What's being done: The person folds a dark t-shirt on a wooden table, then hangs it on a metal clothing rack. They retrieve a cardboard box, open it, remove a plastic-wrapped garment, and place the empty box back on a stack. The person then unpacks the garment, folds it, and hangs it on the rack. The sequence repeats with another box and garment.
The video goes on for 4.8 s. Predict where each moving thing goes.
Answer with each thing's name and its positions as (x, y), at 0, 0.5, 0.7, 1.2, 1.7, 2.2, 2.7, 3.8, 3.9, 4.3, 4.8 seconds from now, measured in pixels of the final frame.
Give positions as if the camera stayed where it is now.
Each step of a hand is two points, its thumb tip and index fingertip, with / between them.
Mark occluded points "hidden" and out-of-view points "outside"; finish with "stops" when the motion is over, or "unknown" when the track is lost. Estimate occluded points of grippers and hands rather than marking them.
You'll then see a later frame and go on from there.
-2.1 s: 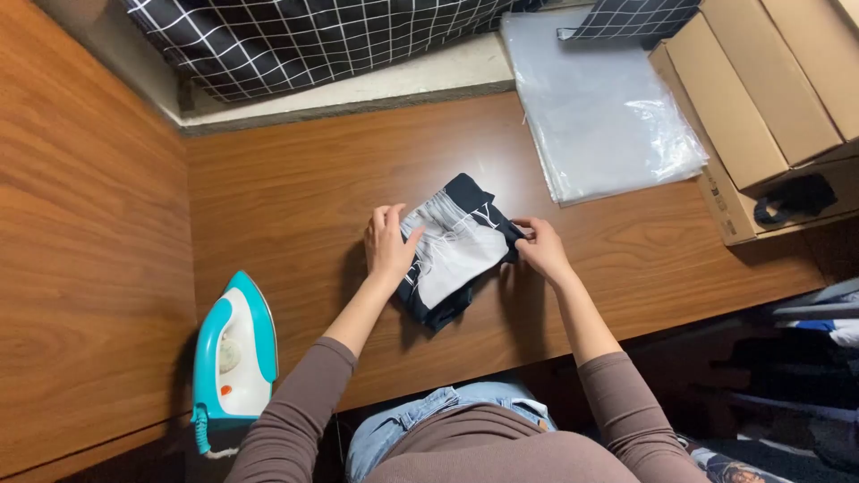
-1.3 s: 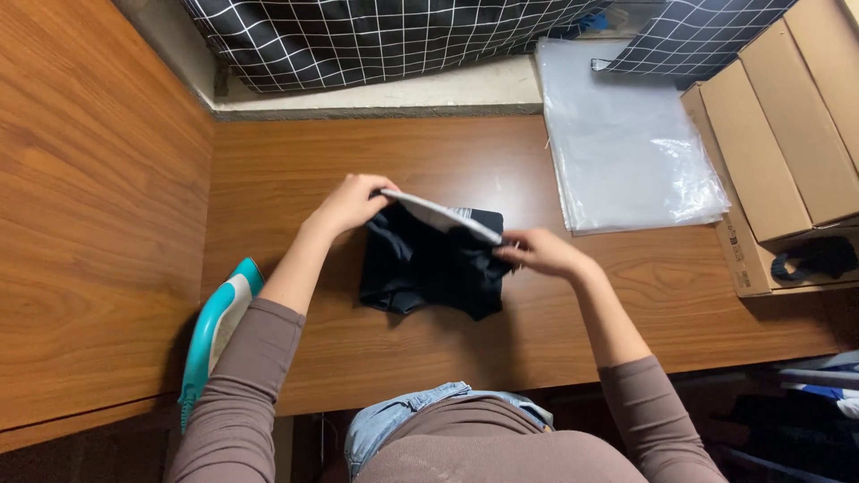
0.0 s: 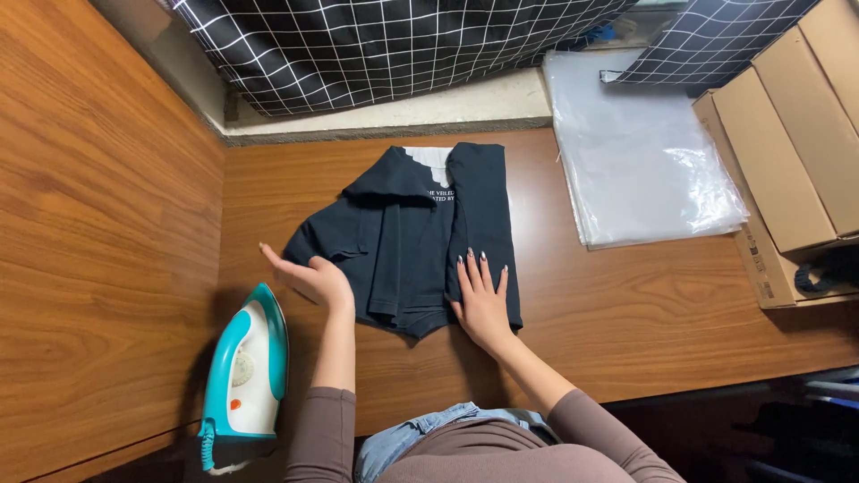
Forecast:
dark printed t-shirt: (416, 241) (444, 237) (445, 239) (442, 237) (433, 238) (434, 233) (446, 297) outside outside outside outside
left hand: (311, 267)/(261, 246) (427, 267)/(415, 250) (409, 251)/(403, 252) (371, 251)/(338, 240) (365, 215)/(362, 182) (432, 336)/(425, 309) (418, 339)/(425, 337) outside outside outside outside
right hand: (451, 298)/(458, 261) (599, 283)/(641, 264) (512, 296)/(518, 275) (487, 303)/(487, 286) (534, 140)/(532, 129) (477, 333)/(480, 306) (495, 343)/(491, 333) outside outside outside outside

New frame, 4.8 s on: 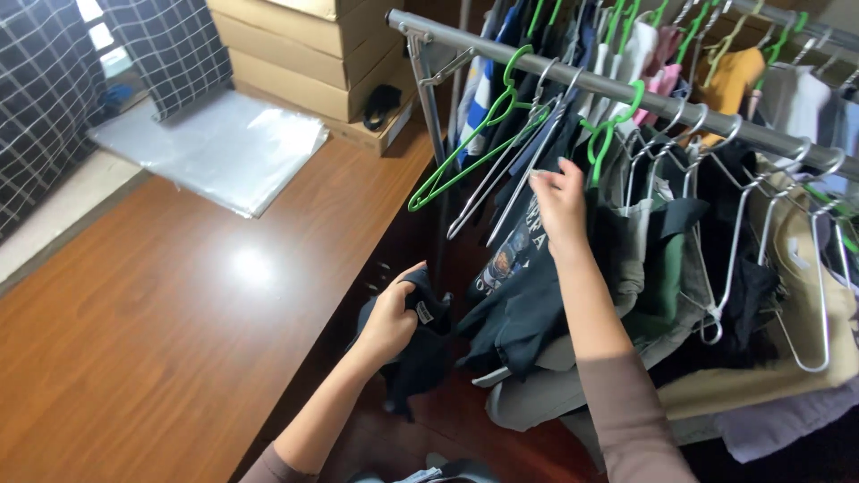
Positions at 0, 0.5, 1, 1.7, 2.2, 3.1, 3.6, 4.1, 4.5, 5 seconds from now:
dark printed t-shirt: (413, 349) (406, 343) (411, 355) (389, 363) (393, 361) (454, 438) (493, 421) (537, 283) (528, 245) (513, 269)
white wire hanger: (533, 168) (555, 173) (572, 258) (587, 248) (419, 305) (485, 347) (527, 283) (600, 128) (599, 118) (586, 143)
green plastic hanger: (481, 145) (481, 145) (481, 145) (481, 145) (481, 145) (481, 145) (481, 145) (490, 152) (500, 143) (488, 146)
left hand: (405, 318)/(428, 299) (384, 313)/(412, 296) (395, 312)/(421, 301) (412, 298)/(437, 258) (320, 244)/(349, 238) (421, 328)/(442, 320) (491, 250)/(458, 207) (490, 244)/(484, 216) (495, 245)/(493, 227) (480, 236)/(475, 224)
right hand: (533, 176)/(561, 163) (554, 161)/(546, 156) (559, 310)/(556, 297) (661, 310)/(608, 317) (453, 332)/(464, 373) (512, 402)/(504, 413) (533, 327)/(518, 304) (607, 151)/(592, 138) (590, 141)/(588, 123) (571, 175)/(572, 158)

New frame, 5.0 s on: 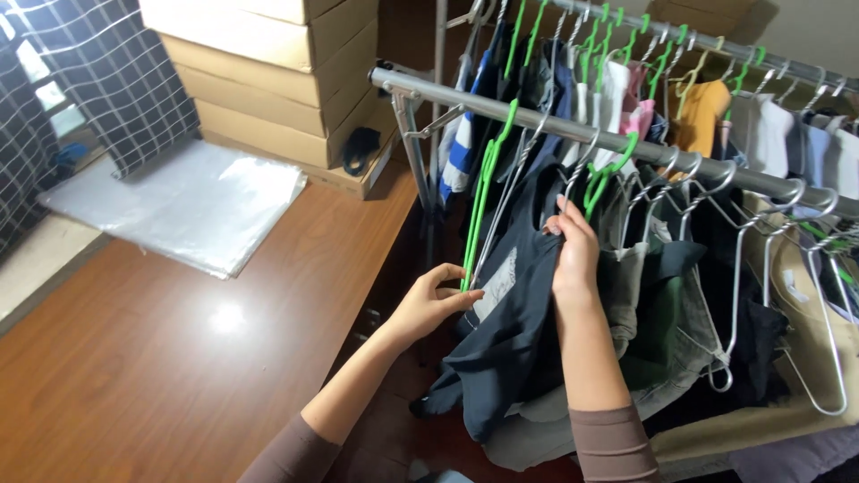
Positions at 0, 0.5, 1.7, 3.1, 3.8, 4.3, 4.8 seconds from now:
dark printed t-shirt: (510, 315) (470, 369) hidden hidden hidden hidden hidden
green plastic hanger: (482, 204) (463, 200) stops
left hand: (480, 297)/(471, 280) (353, 326)/(346, 306) outside outside outside outside outside
right hand: (560, 216)/(559, 198) (460, 228)/(470, 191) outside outside outside outside outside

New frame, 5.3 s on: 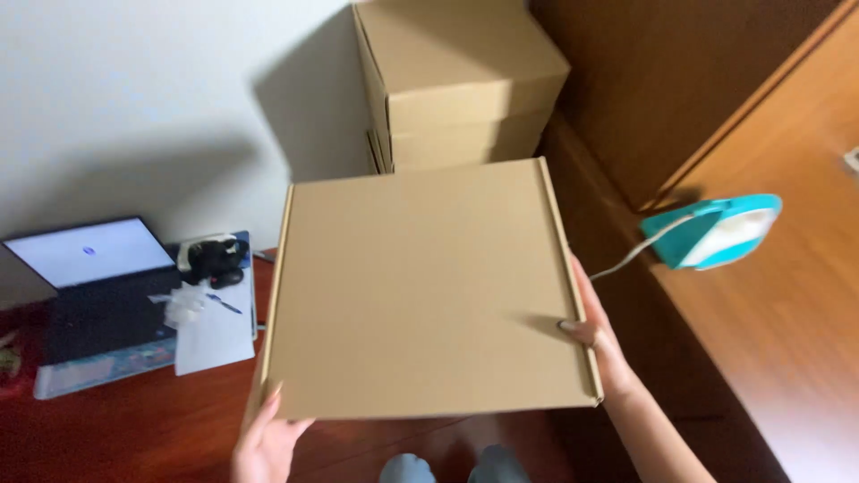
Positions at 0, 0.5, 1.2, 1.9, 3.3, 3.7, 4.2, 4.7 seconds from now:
flat brown cardboard box: (427, 293) (796, 258) outside outside outside outside outside outside
left hand: (277, 398)/(282, 362) (440, 370)/(422, 253) outside outside outside outside outside outside
right hand: (564, 329)/(568, 254) outside outside outside outside outside outside outside

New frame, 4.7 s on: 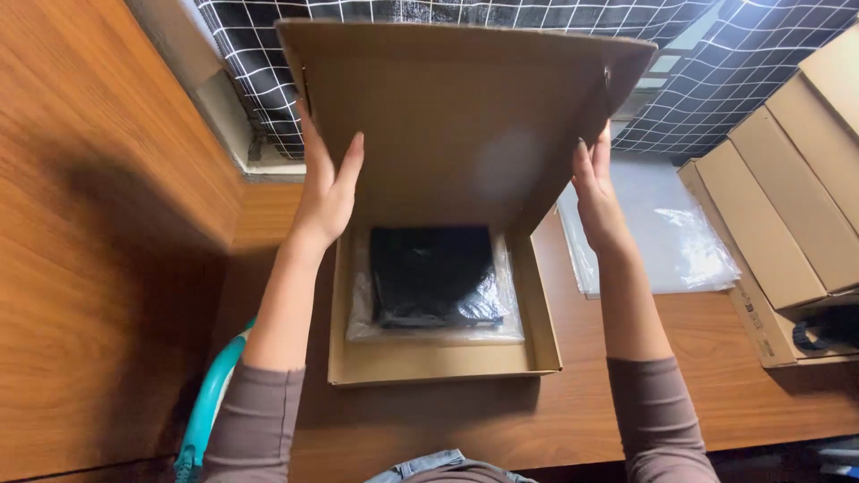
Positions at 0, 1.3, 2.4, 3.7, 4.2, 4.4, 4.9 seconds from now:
flat brown cardboard box: (443, 255) (436, 230) (436, 230) (437, 206) (436, 221) (436, 227) (429, 247)
dark garment in clear plastic bag: (434, 282) (435, 292) (656, 363) (648, 355) stops
left hand: (358, 138)/(302, 101) (383, 292)/(372, 295) (625, 309)/(602, 303) (338, 92)/(331, 86) (332, 170)/(298, 126) (311, 239)/(325, 210) (322, 317)/(331, 284)
right hand: (577, 138)/(608, 102) (479, 289)/(488, 288) (695, 396)/(727, 406) (537, 104)/(543, 85) (574, 198)/(580, 150) (581, 272)/(563, 217) (526, 321)/(529, 297)

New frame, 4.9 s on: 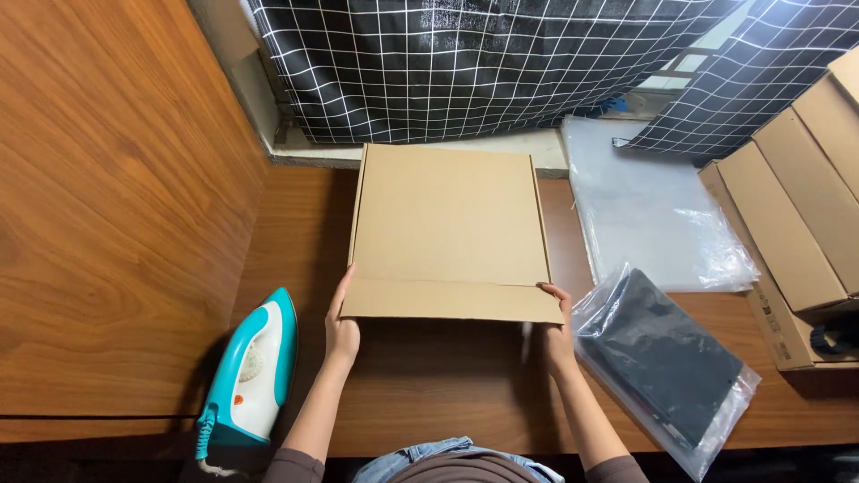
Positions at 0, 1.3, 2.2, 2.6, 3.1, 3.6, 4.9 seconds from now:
flat brown cardboard box: (450, 235) (471, 186) (477, 221) (464, 301) (491, 301) outside outside
left hand: (346, 293)/(355, 262) (335, 162)/(324, 107) (324, 191)/(329, 204) (362, 311)/(355, 330) (375, 440)/(349, 385) outside unknown
right hand: (544, 311)/(548, 287) (612, 178)/(644, 140) (637, 203)/(612, 202) (590, 303)/(576, 310) (638, 368)/(630, 332) outside outside

